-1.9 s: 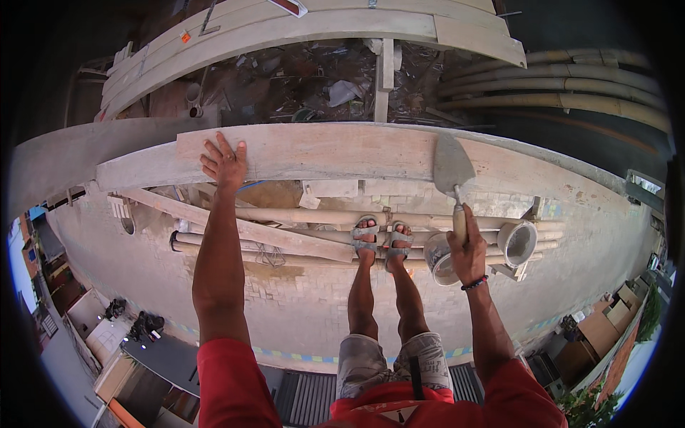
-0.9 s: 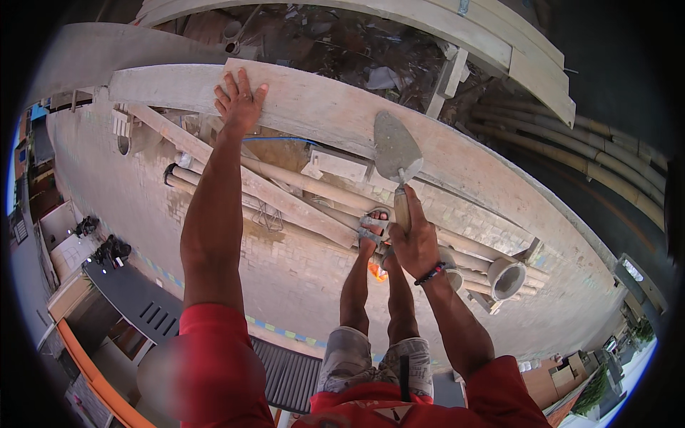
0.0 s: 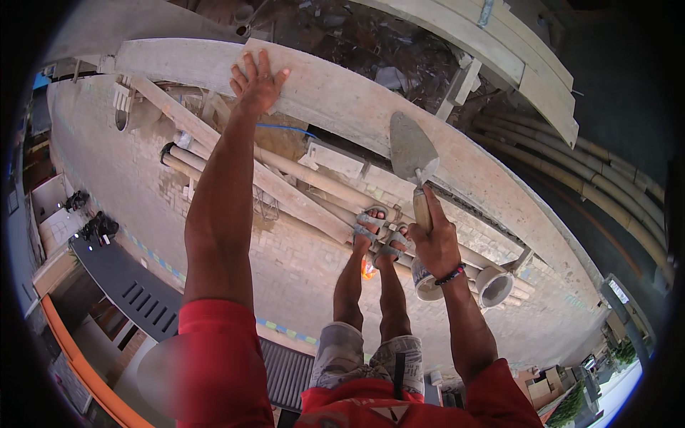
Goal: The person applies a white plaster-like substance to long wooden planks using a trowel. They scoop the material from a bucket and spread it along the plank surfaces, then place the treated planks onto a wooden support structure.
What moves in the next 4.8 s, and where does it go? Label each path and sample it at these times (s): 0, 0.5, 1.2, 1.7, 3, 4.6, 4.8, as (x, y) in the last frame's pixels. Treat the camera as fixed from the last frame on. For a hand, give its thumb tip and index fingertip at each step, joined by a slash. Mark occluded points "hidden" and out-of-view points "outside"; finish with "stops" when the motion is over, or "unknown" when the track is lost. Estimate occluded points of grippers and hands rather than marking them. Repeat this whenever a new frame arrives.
metal trowel with wooden handle: (415, 163) (425, 156) (360, 127) (401, 144) (296, 106) (272, 120) (298, 142)
wide wooden plank: (407, 134) (404, 127) (409, 122) (400, 112) (389, 108) (398, 107) (391, 104)
left hand: (290, 69)/(263, 49) (292, 69)/(264, 49) (294, 68)/(268, 49) (254, 62)/(249, 45) (250, 62)/(246, 50) (258, 50)/(256, 37) (258, 52)/(257, 40)
right hand: (425, 230)/(438, 191) (416, 221)/(429, 184) (367, 192)/(377, 151) (391, 204)/(409, 166) (324, 155)/(330, 116) (286, 172)/(293, 137) (307, 196)/(313, 158)

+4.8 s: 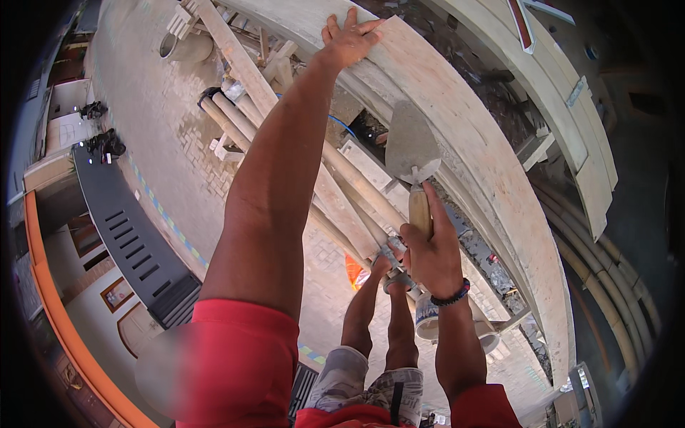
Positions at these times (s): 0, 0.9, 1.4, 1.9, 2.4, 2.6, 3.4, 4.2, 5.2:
metal trowel with wooden handle: (413, 160) (381, 127) (404, 94) (434, 97) (552, 134) (553, 134) (548, 313) (527, 355) (572, 321)
wide wooden plank: (492, 155) (494, 157) (499, 158) (504, 160) (495, 156) (484, 155) (500, 225) (513, 289) (508, 328)
left hand: (384, 35)/(383, 21) (357, 36)/(361, 32) (360, 29)/(359, 18) (362, 25)/(356, 14) (366, 26)/(361, 16) (369, 28)/(360, 13) (343, 28)/(322, 21) (255, 48)/(254, 47) (106, 262)/(102, 249)
right hand: (404, 224)/(420, 183) (401, 194)/(406, 146) (409, 155)/(423, 117) (431, 166)/(442, 121) (528, 171)/(546, 157) (525, 172)/(544, 160) (517, 311)/(519, 314) (531, 331)/(528, 334) (558, 313)/(556, 312)

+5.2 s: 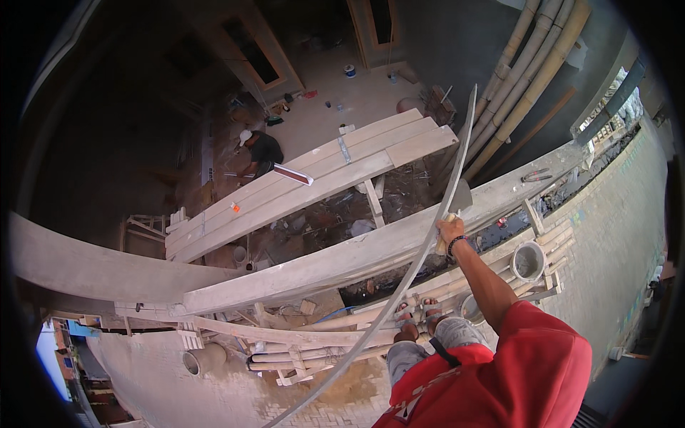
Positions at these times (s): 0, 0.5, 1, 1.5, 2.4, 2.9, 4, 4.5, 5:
metal trowel with wooden handle: (456, 203) (418, 187) (434, 178) (389, 217) (217, 384) outside outside outside outside
wide wooden plank: (412, 273) (355, 305) (305, 356) (272, 373) (275, 402) (276, 423) outside outside outside
right hand: (440, 221)/(443, 222) (399, 199)/(403, 202) (425, 196)/(427, 196) (413, 246)/(411, 236) (294, 394)/(246, 383) outside outside outside outside

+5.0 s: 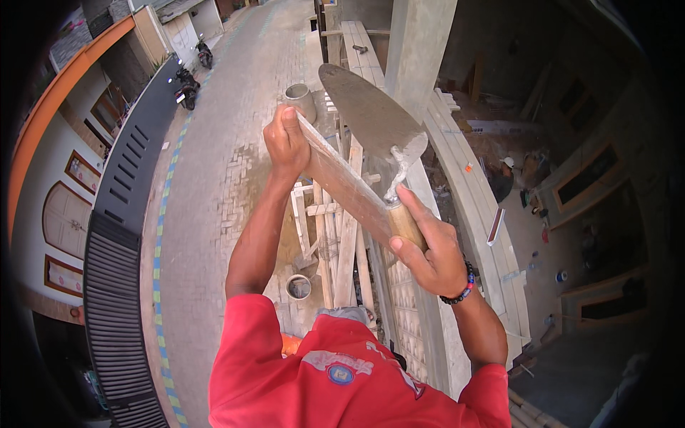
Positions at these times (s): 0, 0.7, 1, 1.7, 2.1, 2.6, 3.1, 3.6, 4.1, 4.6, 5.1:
metal trowel with wooden handle: (390, 141) (375, 157) (377, 159) (396, 170) (375, 181) (425, 235) (428, 224) (464, 277) (423, 260) (454, 302) (441, 279)
wide wooden plank: (380, 223) (385, 228) (383, 228) (390, 229) (414, 238) (397, 238) (395, 242) (396, 247) (404, 248) (408, 267) (403, 254)
left hand: (289, 107)/(301, 117) (289, 108)/(299, 117) (288, 108)/(301, 119) (293, 107)/(303, 118) (298, 103)/(297, 117) (290, 115)/(284, 128) (281, 115)/(280, 127) (275, 113)/(285, 126) (281, 103)/(284, 118) (271, 114)/(269, 123) (276, 109)/(271, 118)
right hand: (394, 242)/(392, 194) (403, 238)/(398, 192) (408, 240)/(400, 193) (417, 241)/(414, 198) (381, 255)/(381, 213) (429, 291)/(427, 257) (427, 261)/(435, 224) (441, 321)/(458, 297) (419, 313)/(432, 286) (438, 337)/(449, 323) (433, 324)/(445, 302)

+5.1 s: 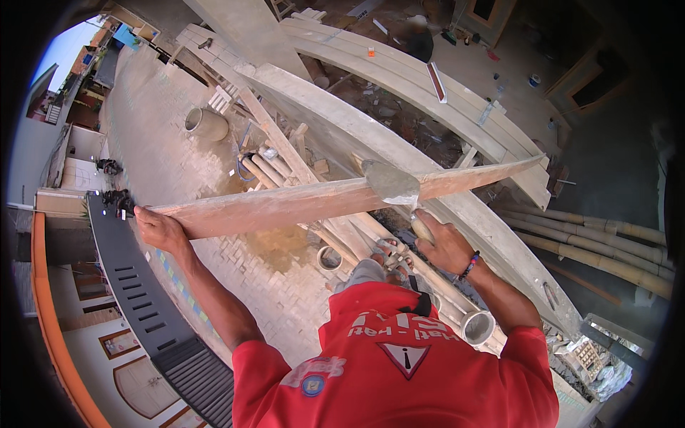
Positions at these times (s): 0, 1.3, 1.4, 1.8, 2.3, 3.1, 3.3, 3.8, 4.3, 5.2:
metal trowel with wooden handle: (400, 193) (470, 179) (491, 180) (496, 180) (347, 182) (523, 189) (510, 208) (487, 213) (465, 196) (483, 247)
wide wooden plank: (348, 197) (406, 178) (413, 179) (392, 181) (296, 210) (405, 202) (414, 216) (440, 214) (426, 168) (402, 156)
left hand: (138, 206)/(148, 207) (138, 205)/(142, 205) (139, 204)/(143, 203) (140, 206)/(147, 208) (143, 200)/(154, 202) (145, 230)/(164, 227) (144, 247)/(166, 246) (136, 279)/(150, 265) (186, 208)/(172, 202) (202, 194)/(206, 191)
right hand: (425, 242)/(423, 210) (468, 216)/(469, 208) (477, 209)/(479, 205) (486, 211)/(491, 200) (380, 227)/(372, 195) (493, 188)/(497, 192) (488, 198)/(488, 207) (464, 201)/(463, 202) (458, 183)/(455, 187) (466, 250)/(466, 251)

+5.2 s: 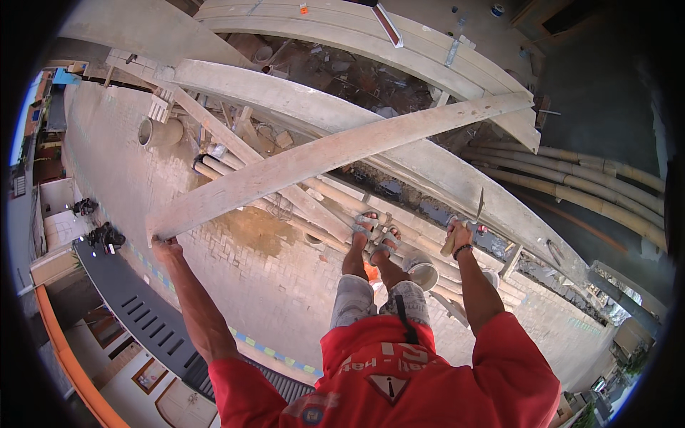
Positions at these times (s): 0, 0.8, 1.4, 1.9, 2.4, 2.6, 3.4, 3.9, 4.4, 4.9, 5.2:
metal trowel with wooden handle: (474, 214) (504, 190) (506, 200) (506, 194) (500, 185) (500, 182) (396, 169) (273, 291) (263, 224) (379, 271) (428, 280)
wide wooden plank: (348, 147) (279, 178) stops
long wooden plank: (257, 160) (255, 157) (251, 156) (251, 159) (235, 181) (221, 193) (160, 272) (138, 246) (160, 160) (155, 171) (180, 192)
left hand: (151, 235)/(155, 229) (321, 222)/(310, 223) (316, 213)/(307, 215) (304, 216)/(301, 216) (273, 234)/(285, 232) (268, 253)/(283, 251) (224, 303)/(239, 301) (168, 261)/(183, 258) (226, 202)/(245, 176) (165, 205)/(191, 163) (156, 216)/(170, 170)
right hand: (455, 220)/(456, 221) (488, 189)/(486, 190) (494, 199)/(492, 197) (493, 192)/(491, 192) (485, 181)/(483, 183) (483, 179)/(481, 181) (382, 204)/(384, 197) (300, 331)/(284, 299) (302, 271)/(294, 223) (391, 288)/(389, 267) (449, 271)/(448, 264)

